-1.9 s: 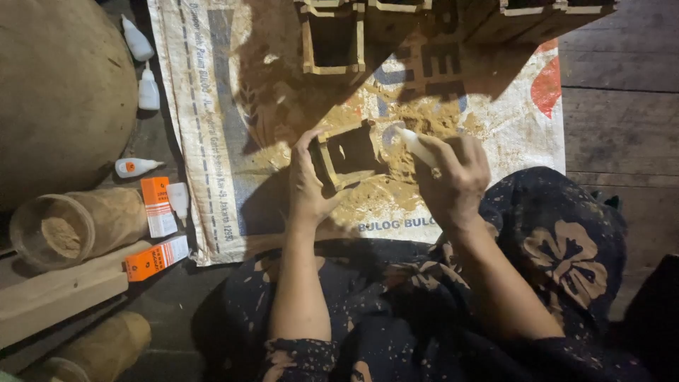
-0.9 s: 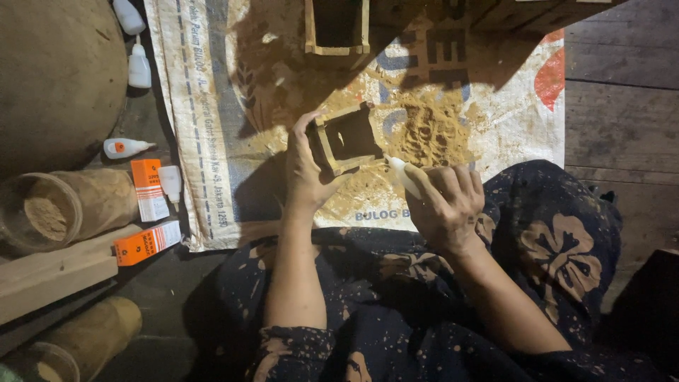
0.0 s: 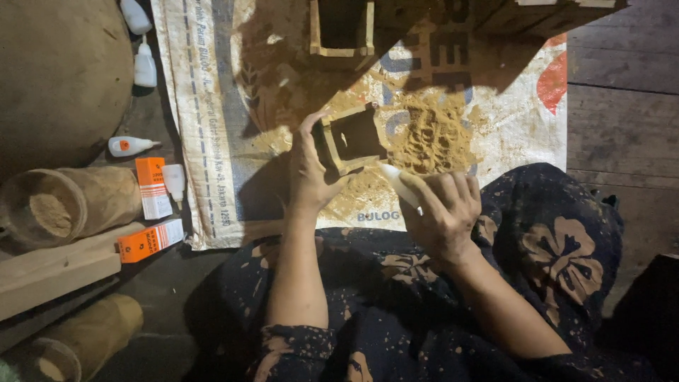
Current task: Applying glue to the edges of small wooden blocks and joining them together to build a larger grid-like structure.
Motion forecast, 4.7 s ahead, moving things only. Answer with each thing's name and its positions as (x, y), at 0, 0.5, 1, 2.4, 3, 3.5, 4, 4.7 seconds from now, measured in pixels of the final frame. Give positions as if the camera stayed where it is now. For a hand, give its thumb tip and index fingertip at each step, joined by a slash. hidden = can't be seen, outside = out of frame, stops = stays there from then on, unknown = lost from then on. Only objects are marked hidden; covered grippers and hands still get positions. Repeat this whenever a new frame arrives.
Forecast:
hollow wooden box: (351, 141) (356, 139) (355, 139) (360, 146) (365, 144) (358, 142) (357, 142) (344, 144)
small white glue bottle: (400, 185) (368, 192) (366, 192) (363, 147) (412, 135) (368, 137) (450, 127) (505, 139)
left hand: (363, 175)/(322, 114) (345, 167)/(321, 116) (343, 170)/(322, 115) (358, 159)/(341, 118) (361, 179)/(338, 113) (363, 171)/(339, 114) (362, 175)/(328, 112) (362, 174)/(319, 105)
right hand: (403, 185)/(404, 180) (382, 193)/(374, 190) (372, 194)/(371, 192) (376, 147)/(367, 143) (410, 135)/(418, 132) (378, 143)/(378, 134) (441, 134)/(458, 122) (499, 142)/(516, 140)

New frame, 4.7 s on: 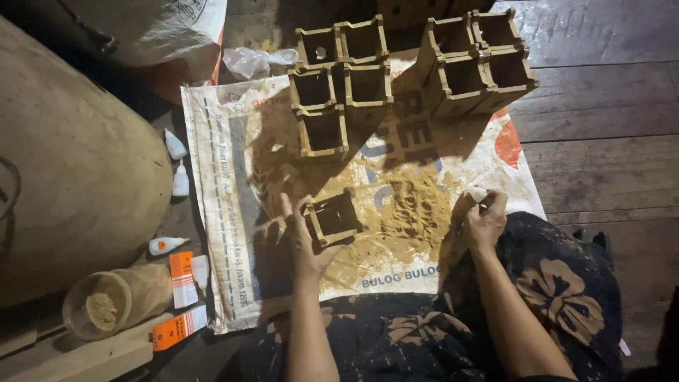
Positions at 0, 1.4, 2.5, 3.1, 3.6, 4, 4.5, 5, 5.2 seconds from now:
hollow wooden box: (333, 220) (335, 220) (394, 190) (422, 157) (427, 23) (408, 37) (404, 43) (411, 49) (411, 49)
left hand: (353, 242)/(308, 193) (342, 236)/(312, 193) (316, 218)/(299, 197) (321, 222)/(301, 200) stops
right hand: (474, 198)/(489, 195) (352, 239)/(342, 230) (422, 194)/(409, 200) (435, 188)/(442, 179) (427, 53)/(426, 48) (428, 54)/(407, 55) (423, 62)/(403, 58) (339, 130)/(340, 118) (343, 159)/(333, 137)

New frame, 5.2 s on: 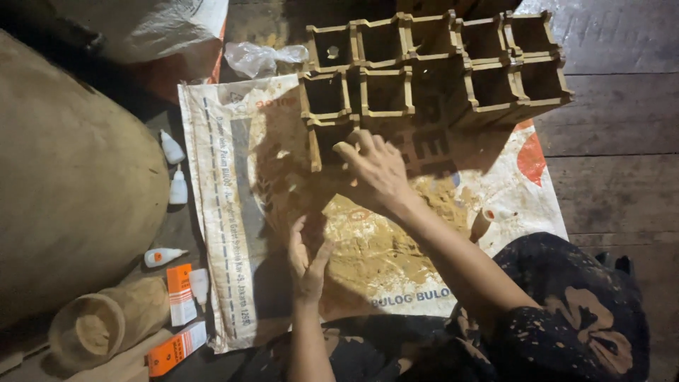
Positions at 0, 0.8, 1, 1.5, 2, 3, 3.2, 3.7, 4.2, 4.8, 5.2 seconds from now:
hollow wooden box: (333, 145) (333, 145) (333, 145) (345, 155) (494, 243) (561, 262) (556, 261) (439, 291) (387, 304) (324, 269) (353, 271)
white printed woven sack: (364, 202) (364, 202) (364, 202) (364, 202) (364, 202) (375, 193) (368, 193) (370, 207) stops
left hand: (331, 239)/(305, 214) (328, 238)/(310, 215) (329, 238)/(310, 214) (301, 229)/(277, 218) (259, 262)/(253, 268) (361, 282)/(353, 275) (359, 282)/(349, 275) (387, 346)/(349, 343) (387, 320)/(375, 310) (323, 293)/(326, 302) (351, 293)/(349, 297)
right hand: (354, 172)/(344, 149) (397, 67)/(360, 45) (377, 76)/(362, 48) (355, 179)/(350, 177) (487, 261)/(492, 258) (544, 269)/(554, 272) (540, 269)/(551, 271) (440, 301)/(440, 304) (429, 305)/(433, 294) (392, 298)/(389, 268) (427, 255)/(424, 248)

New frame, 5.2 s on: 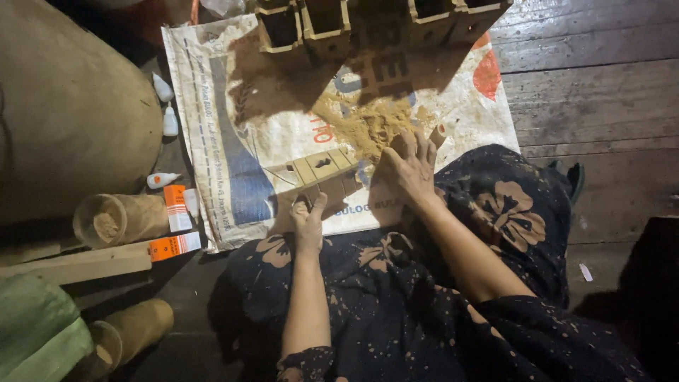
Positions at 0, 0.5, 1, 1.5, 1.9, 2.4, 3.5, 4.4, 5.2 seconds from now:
hollow wooden box: (321, 177) (334, 191) stops
left hand: (321, 197)/(320, 203) (322, 193)/(319, 211) (329, 194)/(320, 211) (339, 198)/(324, 207) (338, 199)/(325, 207) (337, 199)/(326, 205) (350, 197)/(330, 201) (344, 199)/(326, 203) (336, 198)/(329, 200)
right hand: (388, 160)/(384, 153) (386, 163)/(382, 161) (363, 182)/(364, 172) (365, 176)/(368, 159) (361, 183)/(363, 162) (365, 164)/(367, 157) (359, 174)/(368, 166) (391, 157)/(391, 158) (342, 186)/(345, 171)

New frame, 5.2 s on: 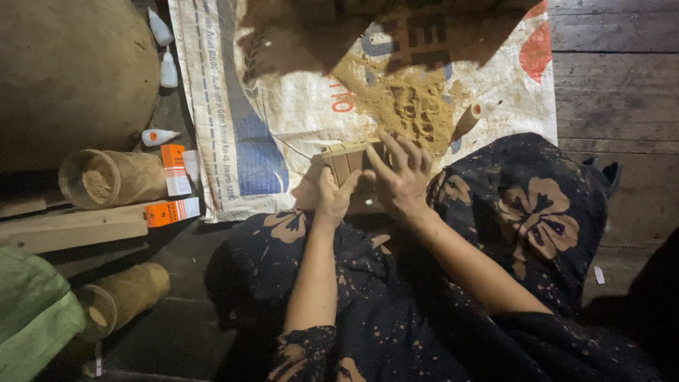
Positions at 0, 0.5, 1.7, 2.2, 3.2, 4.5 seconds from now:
right hand: (362, 165)/(367, 149) (351, 177)/(355, 150) (415, 134)/(416, 141) (342, 165)/(348, 151) (351, 174)/(353, 149) (381, 134)/(386, 147)

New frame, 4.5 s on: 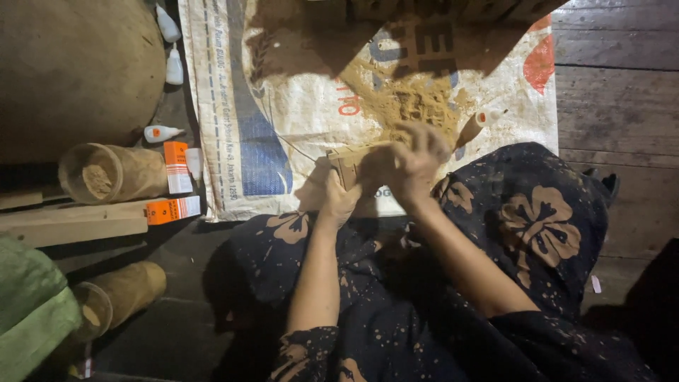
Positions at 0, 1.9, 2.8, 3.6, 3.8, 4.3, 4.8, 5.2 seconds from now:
right hand: (388, 140)/(392, 153) (350, 183)/(347, 162) (360, 180)/(359, 164) (372, 179)/(373, 159) (372, 175)/(369, 156) (412, 150)/(417, 150) (392, 158)/(397, 146) (386, 161)/(391, 144)

